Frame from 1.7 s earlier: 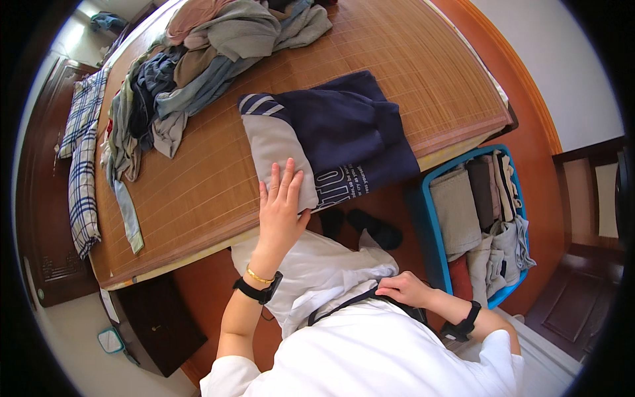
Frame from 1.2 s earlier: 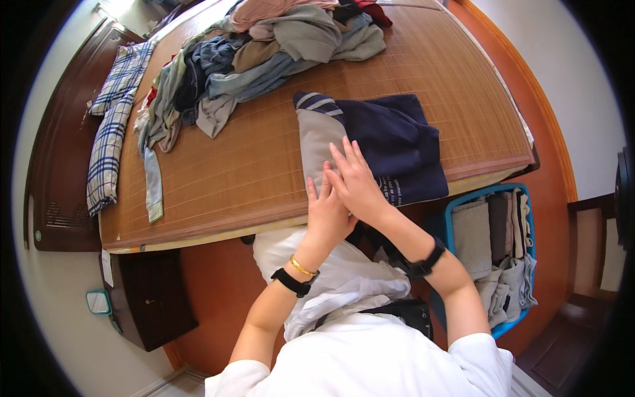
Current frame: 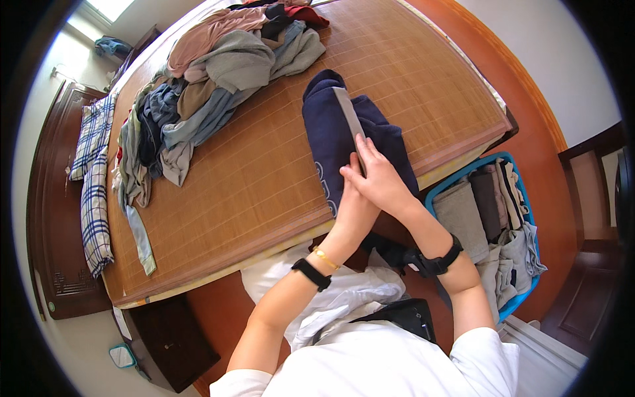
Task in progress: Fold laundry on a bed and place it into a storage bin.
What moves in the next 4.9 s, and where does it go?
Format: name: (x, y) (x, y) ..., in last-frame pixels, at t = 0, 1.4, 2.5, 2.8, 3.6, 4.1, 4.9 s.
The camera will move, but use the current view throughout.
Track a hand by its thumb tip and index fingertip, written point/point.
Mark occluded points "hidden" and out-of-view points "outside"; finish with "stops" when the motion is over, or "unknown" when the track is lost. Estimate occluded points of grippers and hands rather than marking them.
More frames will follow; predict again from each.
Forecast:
navy and grey sweatshirt: (352, 144) (445, 198) (463, 288) (470, 289) hidden hidden hidden
pink jacket with visor hood: (210, 35) (210, 35) (210, 35) (210, 35) (210, 35) (206, 35) (240, 155)
left hand: (369, 194)/(374, 163) (437, 220)/(434, 193) (446, 296)/(465, 285) (437, 291)/(446, 278) (294, 213)/(279, 188) unknown
right hand: (345, 169)/(363, 136) (461, 212)/(454, 176) (464, 295)/(473, 282) (477, 298)/(487, 282) (228, 58)/(215, 50) (235, 13)/(241, 13) (282, 291)/(280, 288)

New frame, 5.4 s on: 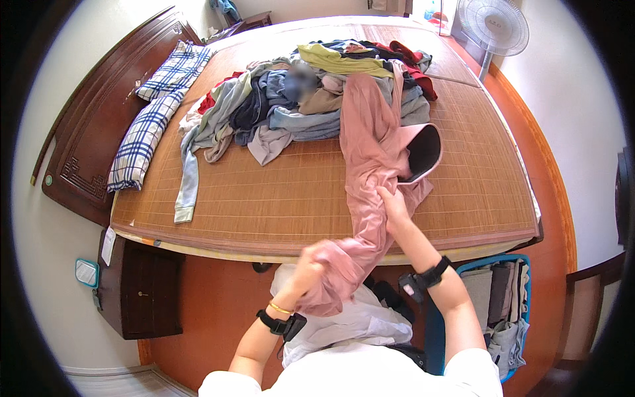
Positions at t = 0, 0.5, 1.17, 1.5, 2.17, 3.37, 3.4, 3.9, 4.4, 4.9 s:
pink jacket with visor hood: (372, 189) (361, 204) (322, 214) (282, 235) (180, 164) (120, 168) stops
yellow-green shirt with navy sleeves: (342, 62) (342, 62) (342, 62) (342, 62) (342, 62) (341, 135) (336, 144) (321, 237) (349, 235) (335, 230)
left hand: (323, 263)/(336, 260) (372, 252)/(349, 204) (223, 243)/(239, 206) (217, 226)/(212, 206) (136, 148)/(140, 145) (356, 202)/(338, 204) (356, 218)/(338, 220) (335, 272)/(330, 272) (344, 211)/(334, 203) (301, 214)/(287, 203)
right hand: (378, 185)/(379, 177) (341, 271)/(339, 254) (334, 246)/(331, 196) (293, 263)/(285, 255) (348, 238)/(347, 216) (375, 234)/(379, 211) (377, 231)/(385, 204) (374, 239)/(373, 235) (427, 233)/(421, 222) (405, 197)/(415, 176)

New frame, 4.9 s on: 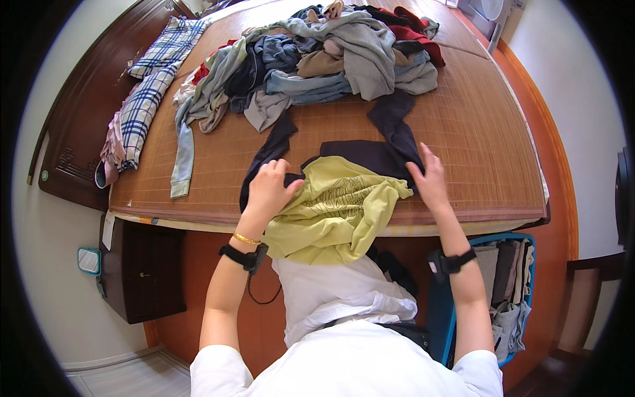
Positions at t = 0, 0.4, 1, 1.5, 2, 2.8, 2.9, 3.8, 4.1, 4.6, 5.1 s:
yellow-green shirt with navy sleeves: (337, 198) (367, 202) (489, 110) (392, 150) (364, 170) (350, 184) (348, 188) (367, 146) (366, 153) (323, 183) (321, 185)
left hand: (301, 182)/(286, 171) (286, 181)/(287, 164) (389, 3)/outside (281, 146)/(289, 139) (265, 232)/(259, 226) (269, 253)/(278, 240) (259, 262)/(270, 250) (305, 224)/(294, 195) (291, 194)/(287, 190) (279, 205)/(275, 200) (302, 194)/(285, 169)
right hand: (411, 164)/(422, 143) (454, 171)/(446, 158) (570, 195)/(559, 151) (353, 244)/(342, 227) (395, 228)/(389, 213) (471, 242)/(468, 240) (476, 242)/(473, 241) (477, 185)/(484, 167) (474, 182)/(471, 168) (446, 144)/(437, 131) (349, 104)/(345, 95)

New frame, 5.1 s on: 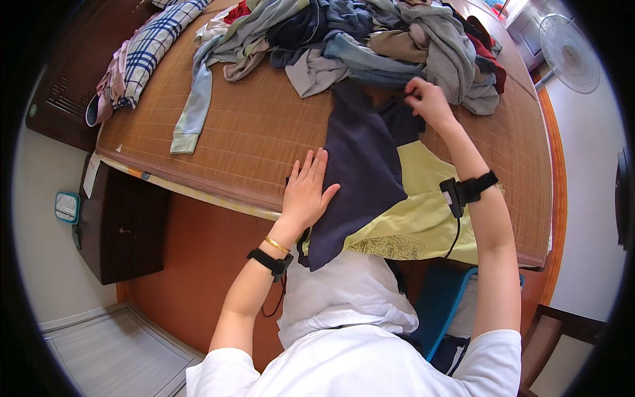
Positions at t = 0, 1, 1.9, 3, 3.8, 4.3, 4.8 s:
yellow-green shirt with navy sleeves: (392, 198) (389, 186) (384, 171) (402, 173) (364, 189) (401, 198) (399, 199)
left hand: (336, 185)/(323, 152) (336, 184)/(323, 154) (315, 196)/(305, 184) (351, 165)/(343, 147) (244, 182)/(235, 169) (383, 174)/(389, 166) (369, 169)/(376, 163)
right hand: (409, 100)/(408, 88) (420, 24)/(418, 2) (398, 64)/(380, 47) (384, 130)/(376, 124) (441, 212)/(436, 199) (470, 206)/(474, 195) (469, 200)/(473, 185)

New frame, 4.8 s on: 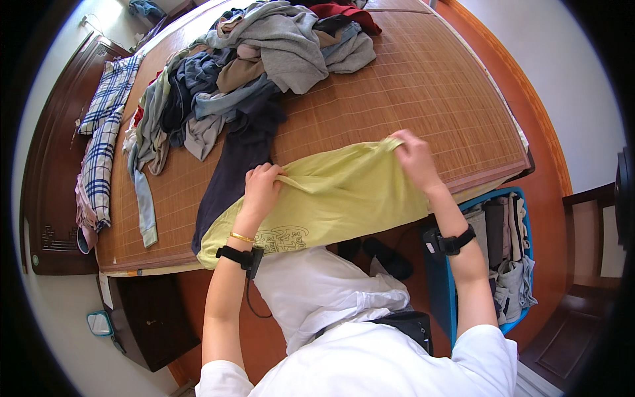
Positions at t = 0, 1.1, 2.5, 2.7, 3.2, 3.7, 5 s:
yellow-green shirt with navy sleeves: (317, 194) (301, 197) (287, 201) (292, 198) (302, 196) (307, 195) (314, 194)
left hand: (280, 183)/(282, 175) (307, 204)/(291, 172) (257, 209)/(248, 194) (255, 207)/(248, 195) (222, 191)/(230, 202) (238, 197)/(228, 208) (250, 209)/(254, 204)
right hand: (389, 155)/(385, 138) (375, 174)/(365, 153) (335, 179)/(327, 168) (302, 198)/(297, 178) (372, 174)/(381, 167) (389, 189)/(384, 161) (418, 176)/(416, 162)

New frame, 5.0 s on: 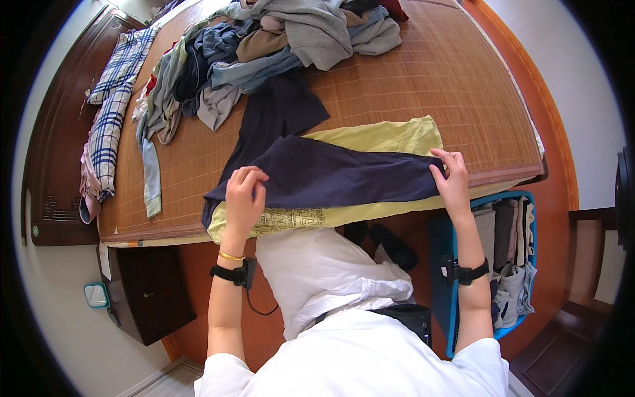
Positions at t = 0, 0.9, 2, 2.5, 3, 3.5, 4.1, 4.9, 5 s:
yellow-green shirt with navy sleeves: (327, 174) (307, 178) (315, 182) (335, 175) (334, 173) (334, 173) (318, 171) (331, 162) (333, 162)
left hand: (259, 184)/(264, 179) (293, 183)/(283, 157) (258, 189)/(256, 176) (242, 182)/(247, 175) (347, 176)/(344, 147) (321, 160)/(307, 133) (255, 214)/(240, 211) (276, 213)/(262, 189) (278, 214)/(265, 190)
right hand: (434, 166)/(433, 152) (296, 123)/(296, 104) (415, 178)/(410, 158) (444, 176)/(435, 174) (377, 174)/(380, 150) (408, 147)/(406, 126) (256, 200)/(253, 173) (255, 213)/(243, 190) (255, 215)/(245, 190)

